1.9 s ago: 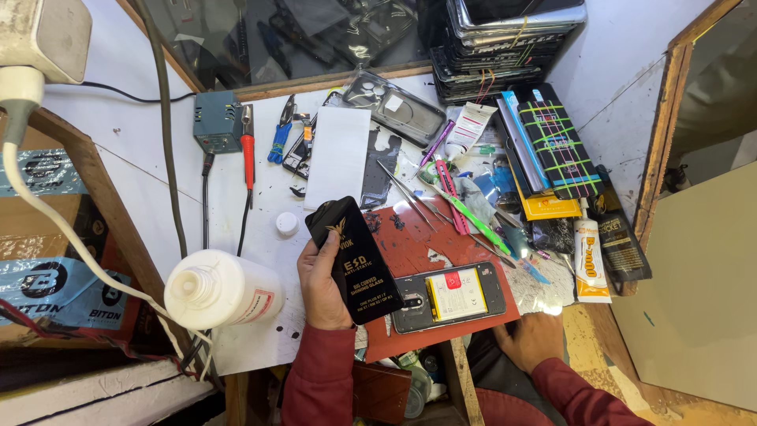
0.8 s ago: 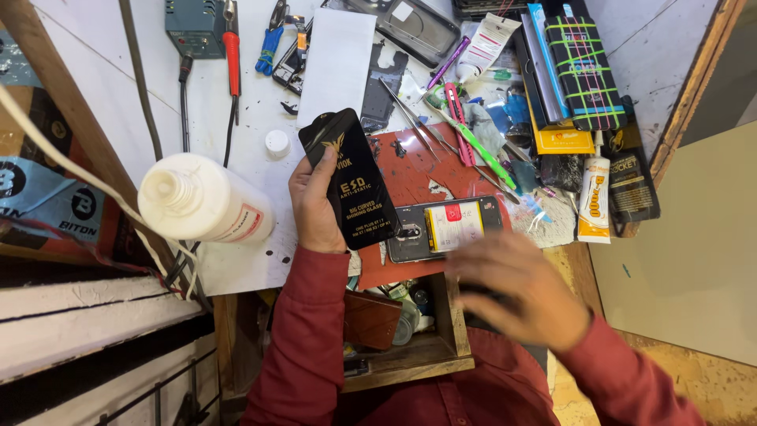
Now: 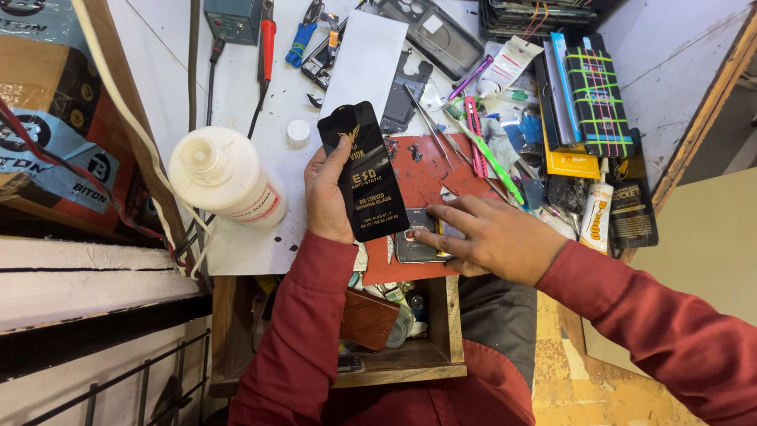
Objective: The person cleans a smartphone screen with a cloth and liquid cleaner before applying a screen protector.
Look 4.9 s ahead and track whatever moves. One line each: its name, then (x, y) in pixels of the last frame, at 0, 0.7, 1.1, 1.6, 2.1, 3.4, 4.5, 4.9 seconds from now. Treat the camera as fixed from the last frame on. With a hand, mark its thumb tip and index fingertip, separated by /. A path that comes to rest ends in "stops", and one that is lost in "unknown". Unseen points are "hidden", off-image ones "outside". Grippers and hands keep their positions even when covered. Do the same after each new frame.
smartphone with exposed battery: (447, 234) (459, 205) (472, 182) (477, 202) (475, 202) (493, 194) (455, 223) (443, 229)
left hand: (344, 140)/(362, 137) (334, 136)/(349, 132) (332, 138)/(349, 132) (337, 135)/(353, 130) (339, 136)/(356, 132) (337, 135)/(353, 129) (330, 134)/(349, 130) (329, 134)/(346, 131)
right hand: (450, 273)/(415, 232) (456, 227)/(423, 192) (471, 191)/(457, 156) (483, 187)/(472, 173) (481, 188)/(471, 172) (492, 190)/(486, 167) (442, 227)/(429, 218) (416, 240)/(414, 225)

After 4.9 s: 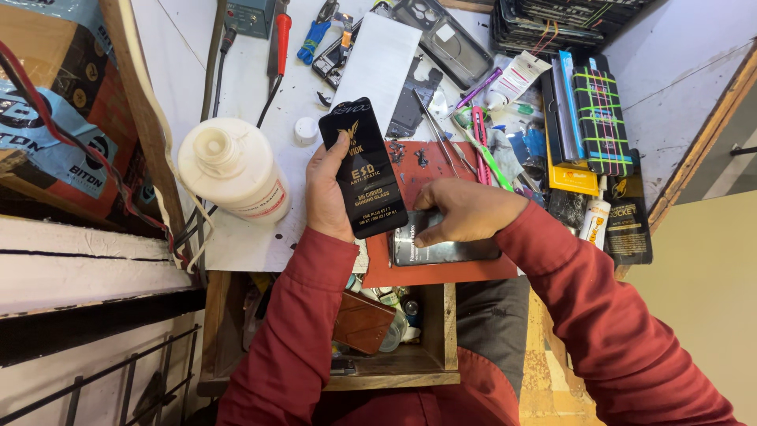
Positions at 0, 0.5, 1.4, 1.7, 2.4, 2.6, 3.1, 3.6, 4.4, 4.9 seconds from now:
black ESD glass screen protector: (364, 168) (365, 168) (366, 167) (365, 167) (365, 175) (364, 192) (473, 176) (599, 129) stops
black VIOK Rocket backing sheet: (627, 217) (627, 217) (627, 217) (627, 217) (627, 217) (627, 217) (627, 217) (627, 217) (750, 305) (548, 317)
left hand: (341, 135)/(358, 133) (342, 134)/(359, 131) (342, 135)/(359, 130) (342, 133)/(359, 132) (344, 140)/(360, 137) (346, 161)/(357, 148) (470, 139)/(477, 136) (604, 115)/(592, 69) (379, 242)/(371, 227) (394, 247)/(384, 233)
right hand: (420, 247)/(417, 232) (417, 238)/(421, 224) (410, 242)/(433, 213) (411, 243)/(425, 206) (475, 249)/(491, 236) (510, 339)/(513, 341) (470, 357)/(478, 366) (514, 327)/(511, 328) (755, 353)/outside (567, 341)/(574, 343)

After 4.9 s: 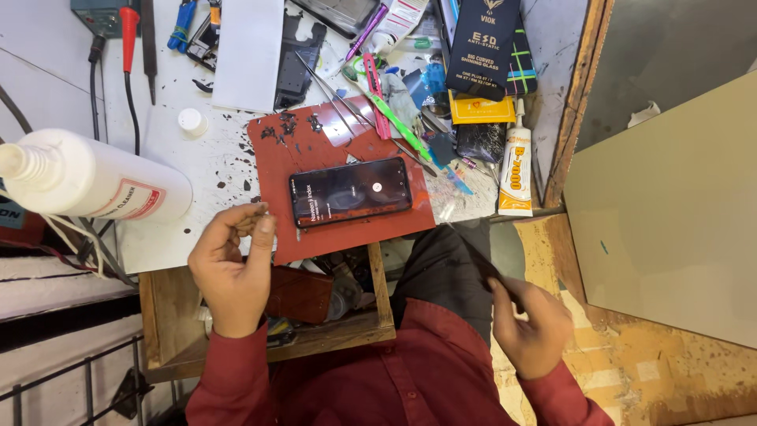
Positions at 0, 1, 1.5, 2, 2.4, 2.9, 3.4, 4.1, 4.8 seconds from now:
smartphone with exposed battery: (350, 192) (357, 191) (360, 187) (364, 184) (364, 184) (362, 184) (361, 187) (349, 198) (344, 189)
black VIOK Rocket backing sheet: (483, 263) (455, 181) (456, 182) (458, 181) (459, 182) (461, 188) (460, 189) (466, 164) (402, 120)
left hand: (269, 219)/(259, 208) (349, 224)/(309, 166) (367, 219)/(340, 157) (386, 215)/(373, 152) (386, 218)/(374, 156) (385, 219)/(374, 157) (385, 222)/(373, 159) (378, 232)/(358, 151) (354, 223)/(323, 162)
right hand: (499, 285)/(503, 285) (442, 223)/(442, 214) (441, 221)/(442, 210) (441, 220)/(440, 210) (431, 217)/(428, 213) (433, 216)/(428, 211) (435, 217)/(430, 211) (450, 200)/(446, 193) (416, 158)/(414, 154)

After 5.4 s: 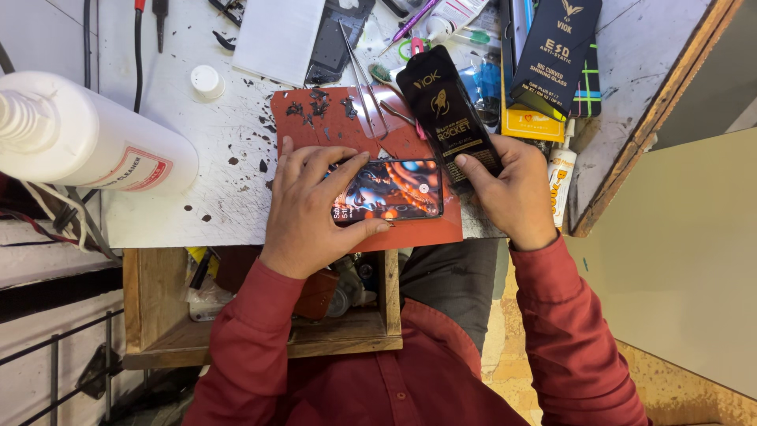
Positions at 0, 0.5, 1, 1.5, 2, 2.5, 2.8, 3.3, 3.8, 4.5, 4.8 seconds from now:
black VIOK Rocket backing sheet: (448, 118) (433, 119) (443, 126) (456, 123) (513, 109) (503, 118) (503, 116) (503, 125) (507, 115) (510, 127) (507, 117)
right hand: (461, 159)/(462, 152) (461, 162)/(466, 158) (463, 160)/(465, 152) (456, 173)/(457, 167) (462, 162)/(463, 161) (460, 164)/(461, 157) (458, 163)/(458, 158) (452, 167)/(455, 162) stops

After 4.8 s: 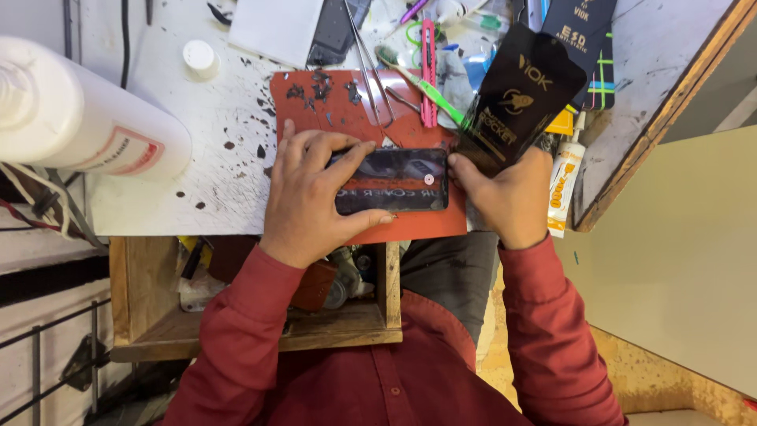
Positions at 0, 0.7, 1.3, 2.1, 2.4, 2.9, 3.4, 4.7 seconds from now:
black VIOK Rocket backing sheet: (518, 104) (523, 97) (520, 85) (466, 95) (464, 95) (423, 107) (457, 143) (450, 176)
right hand: (457, 159)/(464, 153) (450, 151)/(459, 146) (453, 154)/(458, 145) (464, 130)/(460, 132) (463, 135)/(490, 153) (445, 135)/(451, 142) (464, 178)/(482, 193) (471, 204)/(462, 215)

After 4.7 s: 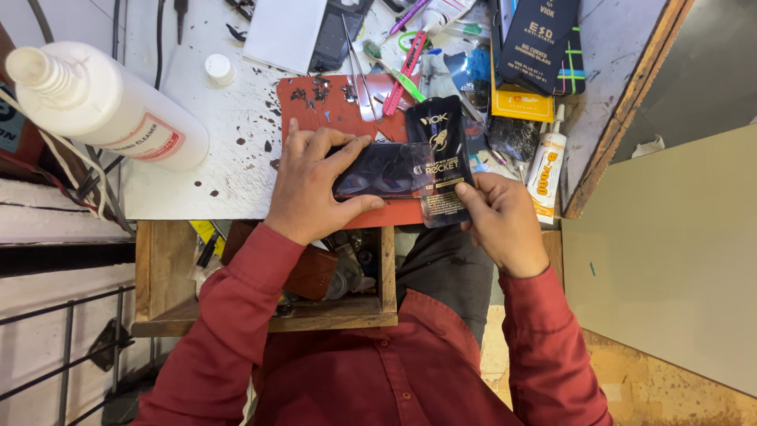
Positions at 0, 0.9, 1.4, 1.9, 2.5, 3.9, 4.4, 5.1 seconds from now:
smartphone with exposed battery: (377, 170) (380, 172) (365, 171) (358, 168) (358, 166) (356, 163) (349, 164) (340, 161)
black VIOK Rocket backing sheet: (441, 162) (427, 175) (427, 176) (421, 166) (417, 168) (406, 151) (383, 148) (375, 137)
left hand: (382, 205)/(368, 138) (381, 207)/(365, 141) (342, 209)/(332, 141) (344, 206)/(329, 140) (344, 209)/(329, 140) (335, 203)/(325, 136) (331, 204)/(288, 98) (330, 202)/(263, 85)
right hand: (460, 187)/(453, 198) (436, 205)/(426, 217) (432, 218)/(424, 226) (418, 206)/(408, 210) (393, 206)/(383, 215) (409, 106)/(422, 117) (365, 109)/(365, 108) (345, 110)/(343, 106)

